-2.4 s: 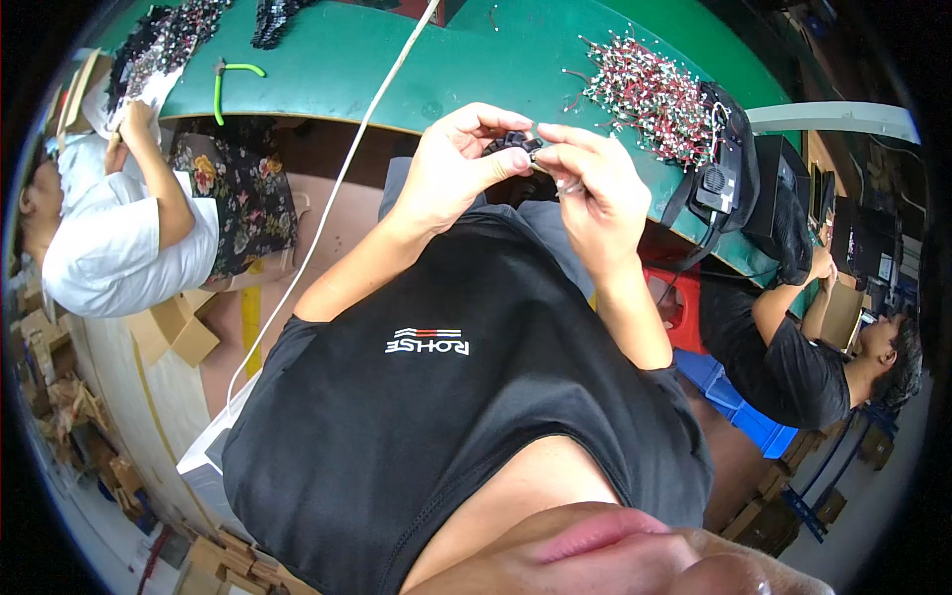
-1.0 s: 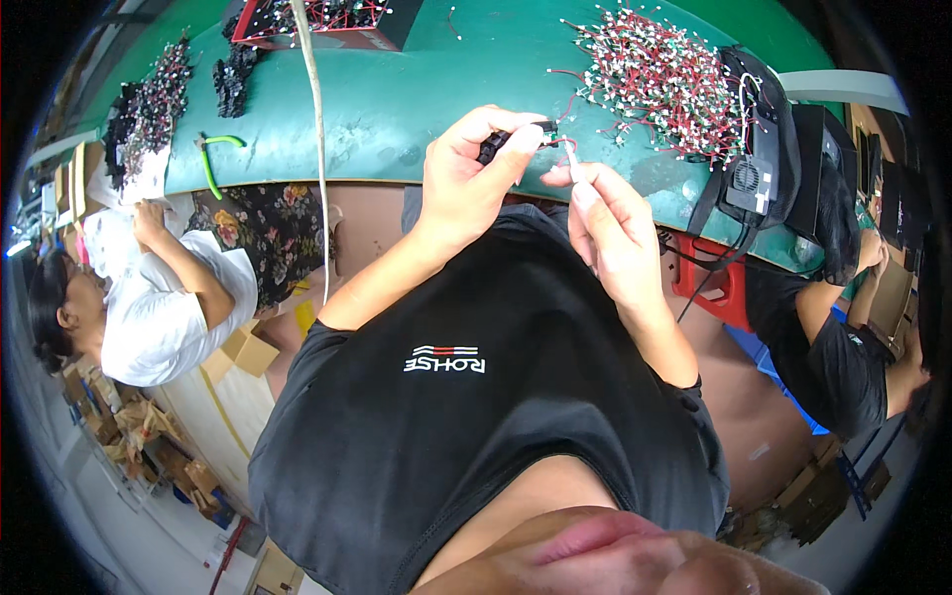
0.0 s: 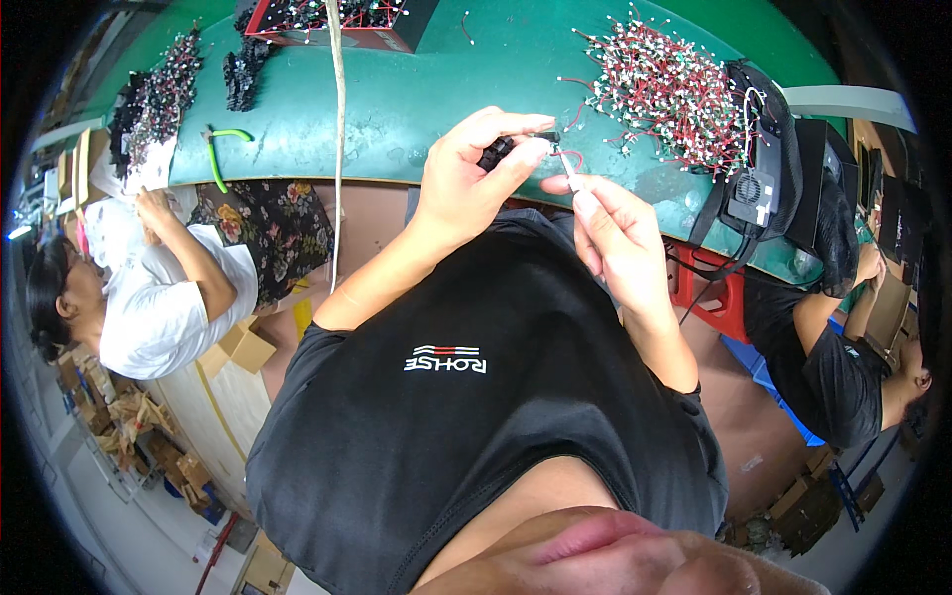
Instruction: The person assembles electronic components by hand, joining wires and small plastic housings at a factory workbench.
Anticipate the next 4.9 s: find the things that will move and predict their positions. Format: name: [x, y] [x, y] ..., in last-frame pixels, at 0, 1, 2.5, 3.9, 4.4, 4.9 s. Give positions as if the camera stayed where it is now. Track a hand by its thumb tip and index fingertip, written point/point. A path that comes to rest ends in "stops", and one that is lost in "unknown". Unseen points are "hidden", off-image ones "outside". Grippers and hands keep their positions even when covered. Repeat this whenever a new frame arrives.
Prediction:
metal tweezers: [571, 176] [564, 173] [557, 179] [561, 126] [567, 124] [570, 107]
handful of black plastic housings: [494, 153] [502, 162] [473, 152] hidden [490, 152] [478, 146]
left hand: [537, 148]/[544, 129] [535, 152]/[546, 137] [531, 146]/[533, 124] [491, 156]/[500, 130] [482, 135]/[506, 124] [489, 144]/[509, 120]
right hand: [581, 194]/[548, 186] [569, 194]/[553, 175] [563, 210]/[558, 209] [561, 136]/[569, 122] [585, 128]/[574, 111] [572, 116]/[573, 104]

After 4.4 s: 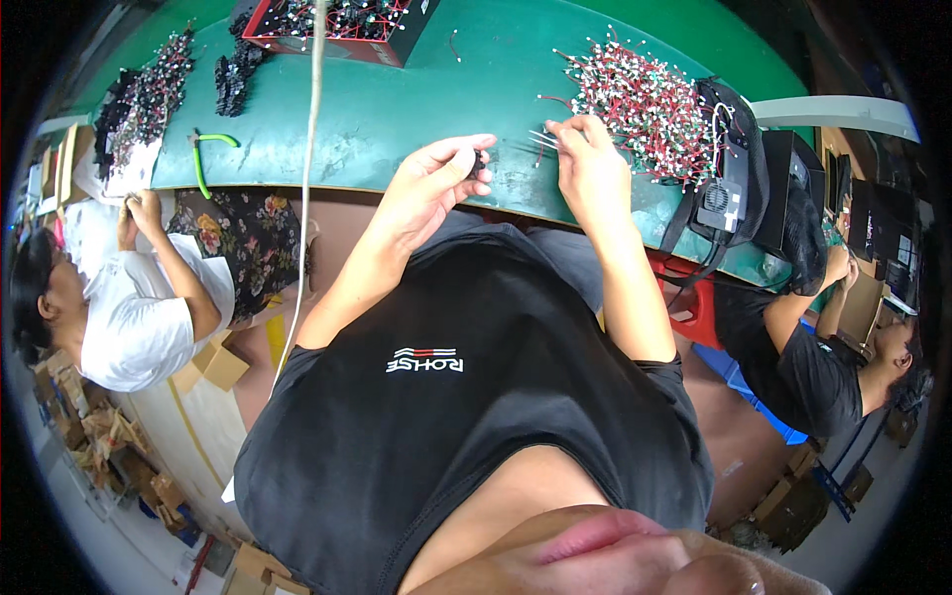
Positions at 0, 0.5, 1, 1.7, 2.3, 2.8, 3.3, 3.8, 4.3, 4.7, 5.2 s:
metal tweezers: [546, 141] [550, 125] [571, 205] [576, 204] [546, 201] [539, 206] [582, 192] [552, 170] [542, 171] [535, 172] [544, 156]
handful of black plastic housings: [474, 167] [463, 160] [471, 162] [486, 166] [487, 167] [477, 171] [469, 157] [462, 156] [463, 163] [469, 169] [446, 138]
small black plastic housing: hidden [483, 159] [518, 165] [521, 175] [518, 164] [535, 154] [523, 147] [520, 138] [519, 141] [516, 146] [494, 114]
short red wire with white ends: hidden hidden [543, 183] [546, 187] [530, 182] [521, 179] [514, 176] [528, 167] [531, 173] [531, 172] [502, 140]
left hand: [468, 150]/[490, 141] [474, 159]/[493, 136] [501, 159]/[527, 139] [507, 179]/[527, 157] [513, 170]/[526, 147] [515, 177]/[528, 147] [510, 153]/[523, 136] [506, 145]/[515, 130] [501, 150]/[515, 132] [508, 156]/[517, 137] [484, 123]/[492, 108]
right hand: [563, 145]/[553, 129] [551, 135]/[552, 122] [564, 183]/[545, 167] [566, 193]/[549, 171] [555, 184]/[539, 165] [555, 180]/[547, 160] [556, 184]/[558, 161] [562, 191]/[534, 187] [552, 195]/[525, 190] [547, 196]/[538, 182] [557, 184]/[555, 170]

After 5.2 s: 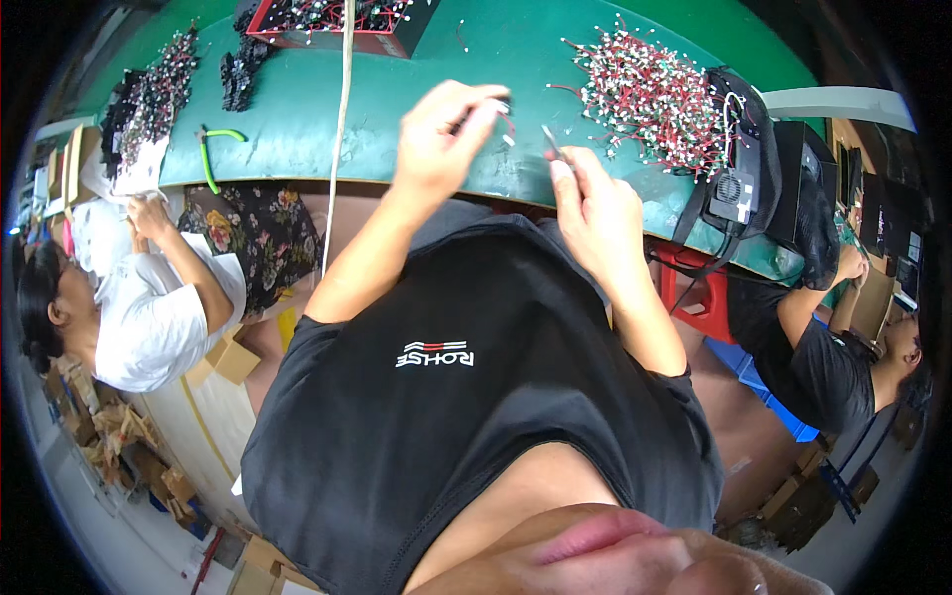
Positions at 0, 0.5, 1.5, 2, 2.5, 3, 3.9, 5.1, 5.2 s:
metal tweezers: [553, 144] [590, 110] [633, 172] [612, 206] [592, 231] [592, 166] [556, 165] [595, 113] [598, 111]
handful of black plastic housings: [454, 126] [326, 30] [453, 110] [528, 172] [515, 171] [486, 150] [482, 159] [412, 57] [427, 75]
small black plastic housing: hidden hidden [555, 159] [551, 180] [561, 169] [540, 140] [534, 137] hidden hidden
short red wire with white ends: hidden hidden [600, 152] [574, 190] [560, 197] [510, 178] [535, 163] hidden hidden
left hand: [491, 110]/[500, 96] [348, 6]/outside [544, 155]/[566, 133] [541, 181]/[558, 154] [542, 184]/[564, 159] [527, 144]/[544, 133] [515, 148]/[527, 130] [425, 38]/[426, 3] [451, 67]/[452, 26]
right hand: [566, 172]/[564, 159] [588, 117]/[607, 121] [580, 169]/[589, 157] [565, 193]/[568, 181] [565, 193]/[571, 179] [574, 184]/[569, 149] [565, 189]/[536, 186] [577, 123]/[596, 122] [576, 122]/[594, 118]

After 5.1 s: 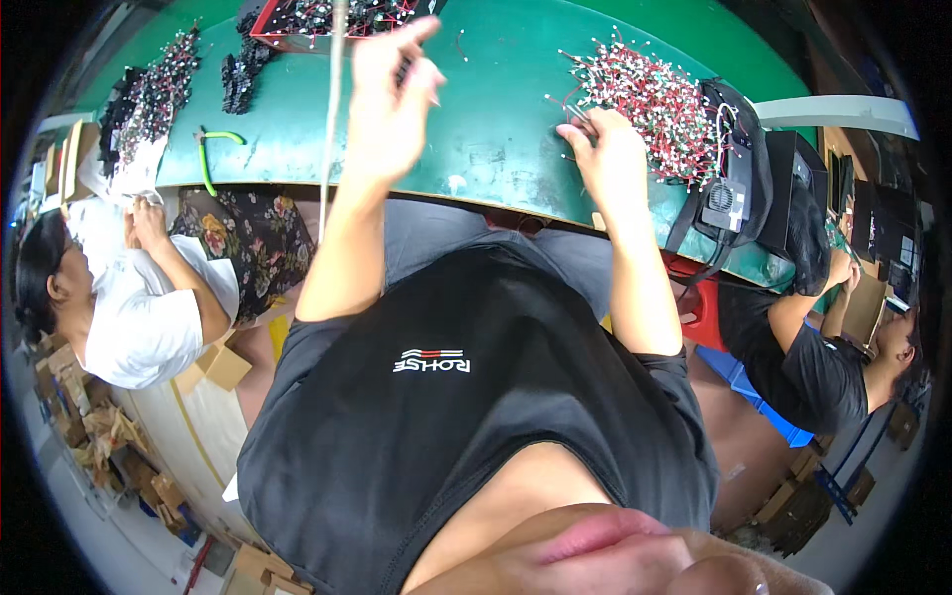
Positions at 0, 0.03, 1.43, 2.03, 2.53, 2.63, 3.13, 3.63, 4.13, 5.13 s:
metal tweezers: [583, 122] [587, 120] [627, 181] [610, 190] [589, 193] [578, 191] [566, 155] [549, 164] [548, 164] [582, 153]
handful of black plastic housings: [403, 68] [418, 86] [518, 162] [518, 159] [496, 151] [491, 149] [473, 141] [470, 156] [471, 156] [330, 32]
small black plastic housing: hidden hidden [541, 165] [540, 156] [538, 138] [533, 136] [520, 130] [524, 130] [523, 132] hidden
short red wire with white ends: [567, 104] [563, 104] [565, 158] [598, 185] [565, 174] [558, 171] [509, 162] [533, 163] [536, 170] hidden
left hand: [416, 49]/[417, 15] [442, 78]/[443, 38] [534, 183]/[539, 147] [543, 180]/[539, 143] [531, 162]/[541, 130] [525, 156]/[537, 126] [506, 133]/[519, 120] [511, 141]/[517, 125] [508, 144]/[519, 125] [373, 7]/outside
right hand: [566, 133]/[584, 131] [565, 131]/[583, 127] [555, 181]/[567, 164] [555, 173]/[567, 164] [552, 178]/[559, 155] [549, 180]/[554, 151] [569, 180]/[538, 189] [559, 184]/[528, 189] [560, 183]/[525, 186] [592, 168]/[591, 159]

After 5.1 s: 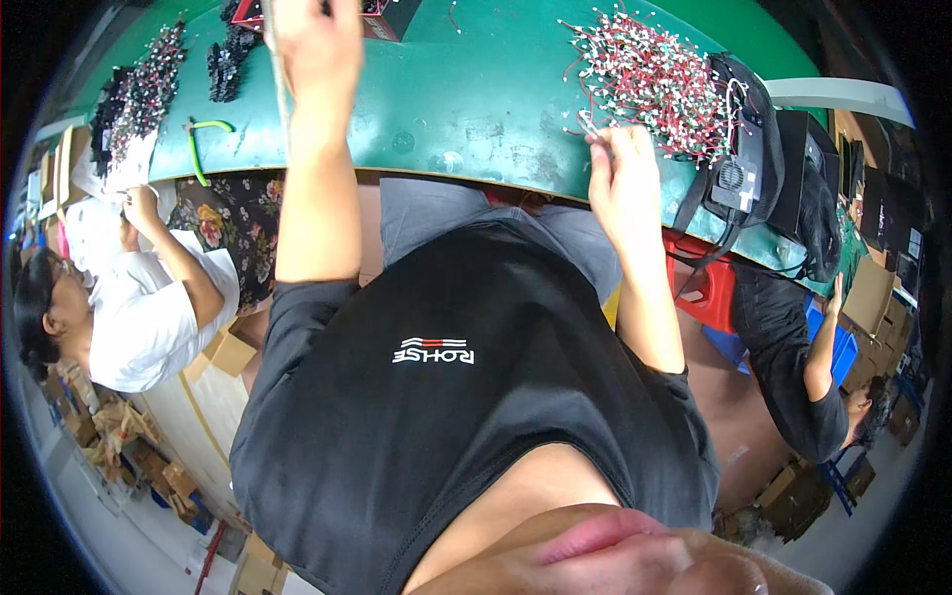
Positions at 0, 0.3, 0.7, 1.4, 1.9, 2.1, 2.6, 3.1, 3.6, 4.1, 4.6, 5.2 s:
metal tweezers: [591, 129] [569, 116] [563, 121] [574, 119] [627, 164] [592, 196] [571, 201] [576, 183] [561, 180] [555, 184] [554, 172] [551, 143]
handful of black plastic housings: [326, 7] [340, 21] [463, 112] [473, 119] hidden hidden hidden hidden hidden hidden hidden hidden
small black plastic housing: hidden hidden hidden [496, 119] [526, 128] [533, 132] [534, 138] [528, 141] [524, 135] [545, 122] [540, 121] [526, 111]
short red wire with white ends: hidden hidden hidden [578, 88] [561, 132] [548, 161] [539, 166] [539, 163] [534, 162] [533, 153] [516, 144] [507, 129]
left hand: outside outside [461, 115]/[471, 74] [486, 126]/[502, 91] [516, 138]/[535, 102] [522, 140]/[541, 108] [525, 150]/[539, 117] [524, 152]/[537, 117] [522, 150]/[530, 116] [519, 141]/[535, 118] [524, 127]/[536, 117] [512, 117]/[522, 106]
right hand: [600, 146]/[599, 136] [594, 129]/[582, 112] [580, 129]/[575, 116] [586, 127]/[587, 118] [573, 143]/[579, 125] [561, 156]/[559, 139] [570, 161]/[556, 140] [558, 151]/[550, 138] [558, 156]/[540, 137] [572, 157]/[558, 128] [555, 153]/[549, 129] [562, 163]/[527, 169]

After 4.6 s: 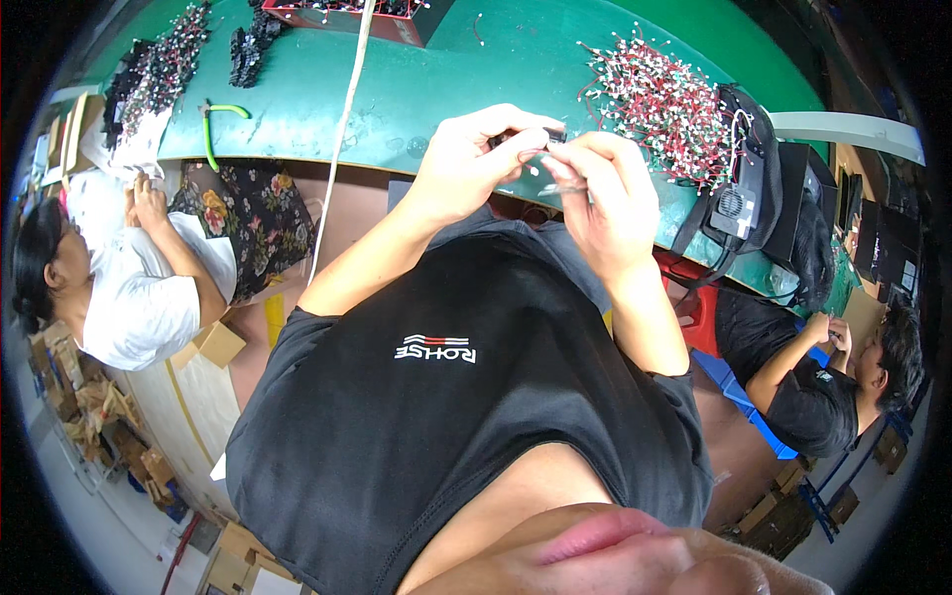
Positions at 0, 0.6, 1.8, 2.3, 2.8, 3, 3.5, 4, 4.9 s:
metal tweezers: [564, 187] [563, 158] [559, 164] [557, 163] [547, 142] [601, 147] [602, 113] [629, 135] [580, 150]
small black plastic housing: [553, 137] [540, 126] [537, 130] [537, 133] [531, 115] hidden hidden hidden hidden
small black plastic housing: [497, 141] [487, 134] [484, 149] [490, 154] [458, 101] [445, 81] [414, 36] [498, 127] [518, 137]
short red wire with white ends: hidden hidden hidden hidden hidden hidden hidden [590, 113] [552, 130]
left hand: [537, 141]/[549, 132] [527, 130]/[536, 120] [527, 139]/[537, 120] [523, 138]/[544, 123] [517, 112]/[532, 103] outside [452, 30]/outside [495, 129]/[522, 79] [524, 146]/[538, 74]
right hand: [566, 169]/[562, 145] [573, 179]/[538, 182] [571, 184]/[537, 187] [564, 185]/[544, 172] [552, 168]/[558, 156] [597, 160]/[602, 151] [605, 123]/[612, 112] [605, 129]/[595, 131] [541, 145]/[551, 115]

